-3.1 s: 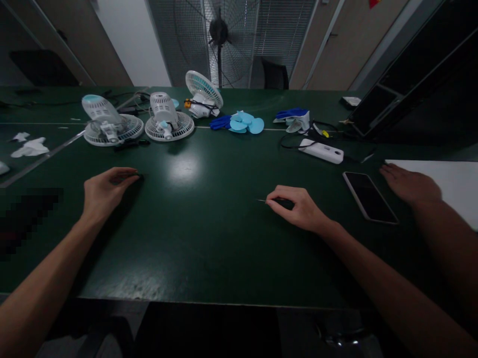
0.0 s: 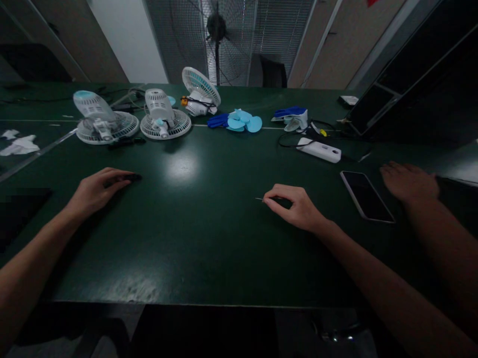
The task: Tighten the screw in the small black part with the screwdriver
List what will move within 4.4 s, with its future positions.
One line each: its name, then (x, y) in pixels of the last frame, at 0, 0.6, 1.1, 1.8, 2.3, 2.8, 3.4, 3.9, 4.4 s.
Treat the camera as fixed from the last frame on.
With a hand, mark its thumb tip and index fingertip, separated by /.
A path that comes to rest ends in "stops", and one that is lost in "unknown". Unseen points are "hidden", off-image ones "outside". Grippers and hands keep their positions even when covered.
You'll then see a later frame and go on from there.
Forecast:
small black part with green piece: (133, 177) (134, 179) (135, 177) (134, 178) (134, 178) (134, 178) (237, 213) stops
small black-handled screwdriver: (276, 200) (275, 200) (275, 200) (275, 200) (275, 201) (275, 201) (270, 208) (271, 211) (267, 212)
left hand: (133, 182)/(135, 174) (123, 185)/(122, 182) (135, 179)/(134, 172) (133, 180)/(132, 173) (134, 181)/(132, 174) (137, 183)/(132, 174) (244, 220)/(243, 215) stops
right hand: (267, 202)/(263, 202) (267, 203)/(263, 202) (267, 203)/(263, 203) (267, 203)/(262, 203) (266, 203)/(263, 203) (267, 203)/(262, 203) (263, 211)/(258, 210) (263, 215)/(259, 216) (257, 216)/(254, 217)

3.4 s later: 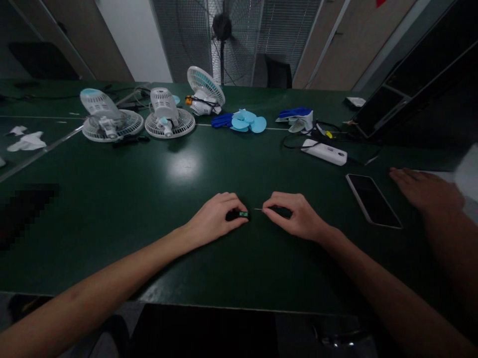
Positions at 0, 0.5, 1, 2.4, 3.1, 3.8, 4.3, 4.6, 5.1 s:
small black part with green piece: (240, 214) (243, 213) (243, 214) (146, 174) stops
small black-handled screwdriver: (275, 210) (275, 213) (271, 214) (280, 202) stops
left hand: (247, 221)/(247, 216) (251, 222)/(250, 216) (250, 221)/(249, 216) (146, 182)/(144, 170) (131, 173)/(128, 168) (145, 175)/(145, 169) (149, 176)/(147, 170) (147, 176)/(147, 170) (156, 178)/(150, 172)
right hand: (267, 213)/(263, 212) (267, 217)/(263, 218) (262, 218)/(258, 218) (273, 204)/(267, 202) stops

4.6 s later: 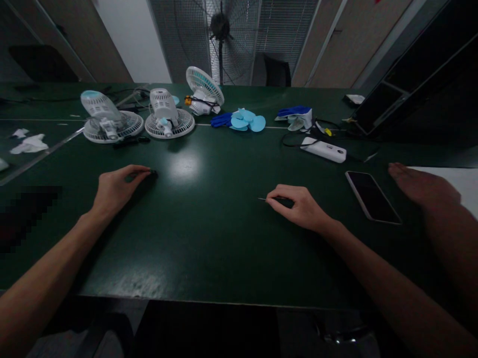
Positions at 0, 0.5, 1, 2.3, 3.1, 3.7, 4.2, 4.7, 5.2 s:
small black part with green piece: (152, 174) (150, 175) (226, 203) (242, 213) (238, 215) stops
left hand: (148, 176)/(148, 170) (157, 178)/(150, 172) (231, 209)/(230, 204) (248, 220)/(248, 213) (222, 220)/(229, 219) (221, 221)/(229, 220) (220, 229)/(230, 227) (210, 209)/(222, 209) (154, 177)/(160, 170)

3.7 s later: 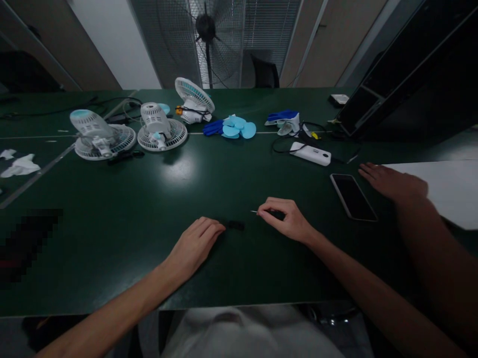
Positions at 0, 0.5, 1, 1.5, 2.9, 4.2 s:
small black part with green piece: (235, 226) (235, 226) (235, 226) (235, 226) (147, 196) (147, 193)
left hand: (219, 234)/(226, 232) (219, 241)/(228, 239) (209, 223)/(219, 221) (153, 194)/(159, 187) (145, 189)/(152, 183) (151, 191)/(149, 182)

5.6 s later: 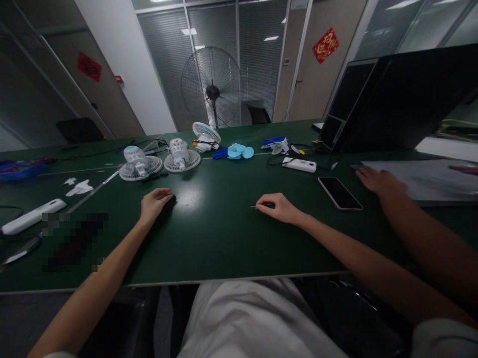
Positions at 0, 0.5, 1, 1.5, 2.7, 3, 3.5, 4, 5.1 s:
small black part with green piece: (173, 199) (173, 199) (172, 198) (173, 198) (172, 196) (173, 196) (229, 209) (242, 215) (246, 217)
left hand: (174, 196)/(171, 191) (174, 196)/(171, 191) (173, 195)/(171, 194) (173, 195)/(172, 196) (170, 198)/(175, 195) (172, 196)/(172, 192) (230, 213)/(233, 208) (245, 219)/(247, 216) (249, 223)/(255, 220)

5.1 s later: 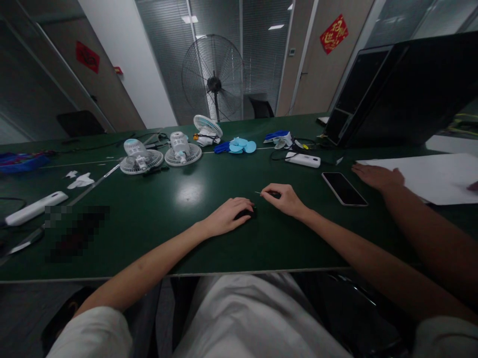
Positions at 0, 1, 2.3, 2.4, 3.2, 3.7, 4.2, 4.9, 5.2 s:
small black part with green piece: (247, 212) (173, 196) stops
left hand: (250, 218)/(256, 215) (167, 194)/(174, 190) (172, 194)/(172, 188) (172, 195)/(173, 190) (173, 196)/(174, 193) (172, 195)/(175, 192) (173, 196)/(175, 191) (174, 197)/(174, 196) (175, 197)/(174, 196)

